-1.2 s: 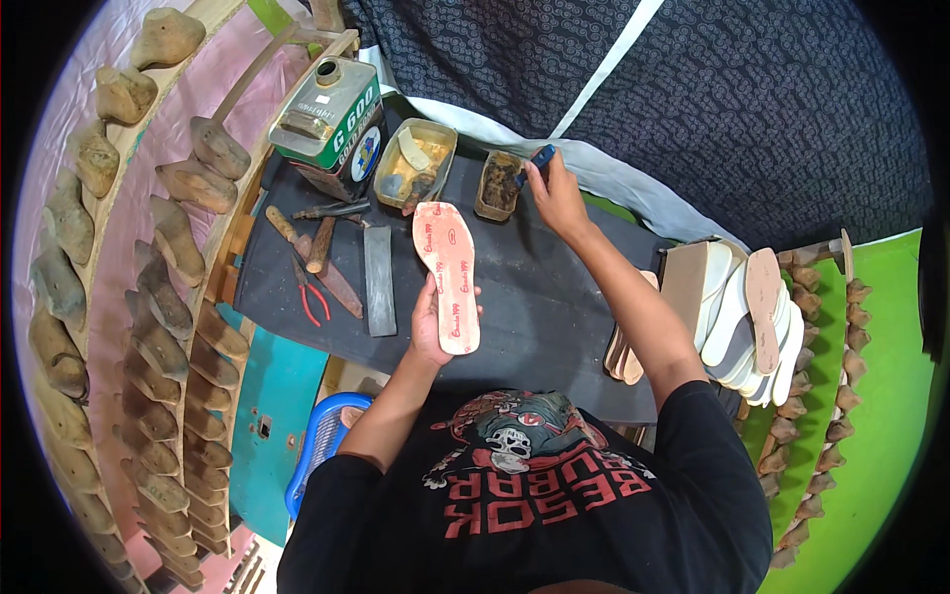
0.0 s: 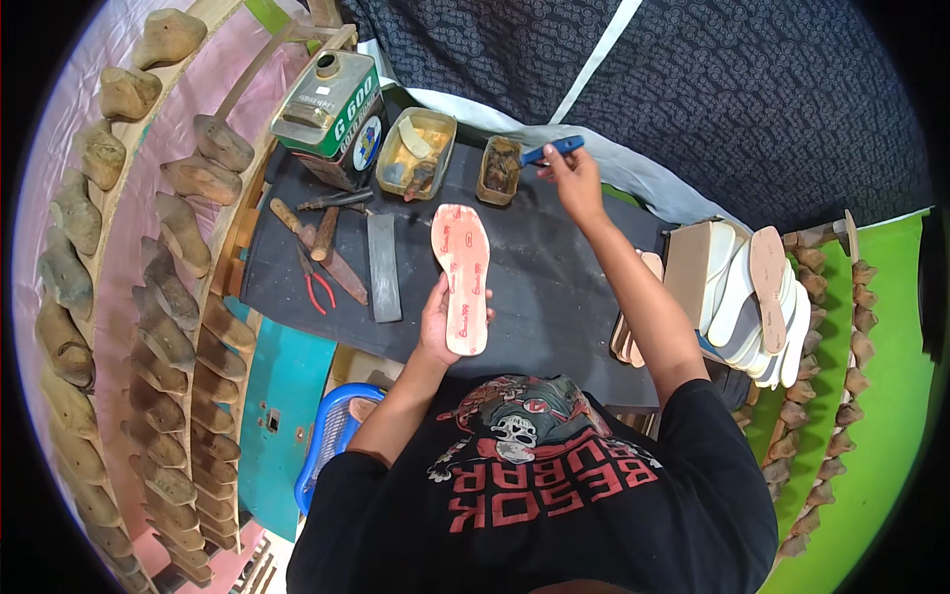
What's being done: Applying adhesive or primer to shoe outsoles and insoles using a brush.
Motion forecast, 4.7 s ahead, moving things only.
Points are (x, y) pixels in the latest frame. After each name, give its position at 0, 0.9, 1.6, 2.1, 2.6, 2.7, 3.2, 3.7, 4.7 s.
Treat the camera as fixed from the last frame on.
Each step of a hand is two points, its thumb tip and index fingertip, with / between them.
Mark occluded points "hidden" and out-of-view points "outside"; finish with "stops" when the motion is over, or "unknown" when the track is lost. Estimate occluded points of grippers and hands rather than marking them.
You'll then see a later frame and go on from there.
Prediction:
pink insole with red print: (465, 278) (507, 238) (506, 238) (526, 249) (541, 260) (551, 274) (516, 304) (458, 325) (540, 343)
blue-handled glue brush: (545, 153) (547, 300) (562, 275) (590, 247) (598, 315) (612, 263) (565, 243) (503, 188) (514, 199)
left hand: (441, 274)/(470, 267) (484, 228)/(519, 227) (480, 225)/(518, 228) (505, 239)/(539, 243) (519, 251)/(556, 256) (528, 261)/(561, 264) (489, 299)/(524, 294) (433, 330)/(466, 320) (531, 352)/(538, 329)
right hand: (546, 150)/(549, 156) (535, 310)/(541, 287) (548, 290)/(556, 269) (574, 260)/(585, 241) (577, 324)/(583, 301) (587, 279)/(594, 257) (551, 252)/(550, 231) (508, 197)/(496, 181) (565, 355)/(550, 321)

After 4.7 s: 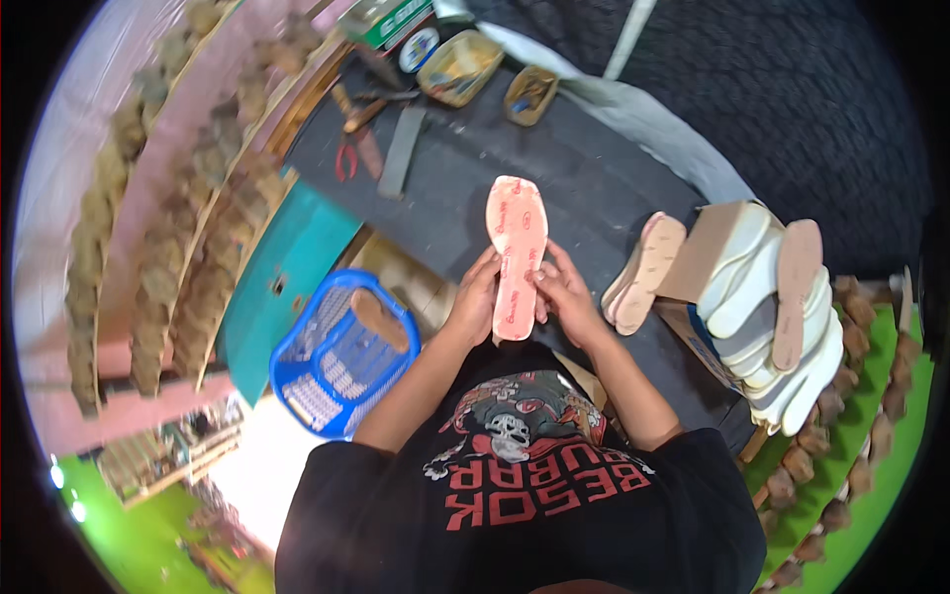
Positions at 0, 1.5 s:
pink insole with red print: (517, 255) (379, 338)
left hand: (501, 256)/(521, 242) (384, 349)/(381, 340)
right hand: (535, 273)/(539, 243) (375, 354)/(377, 335)

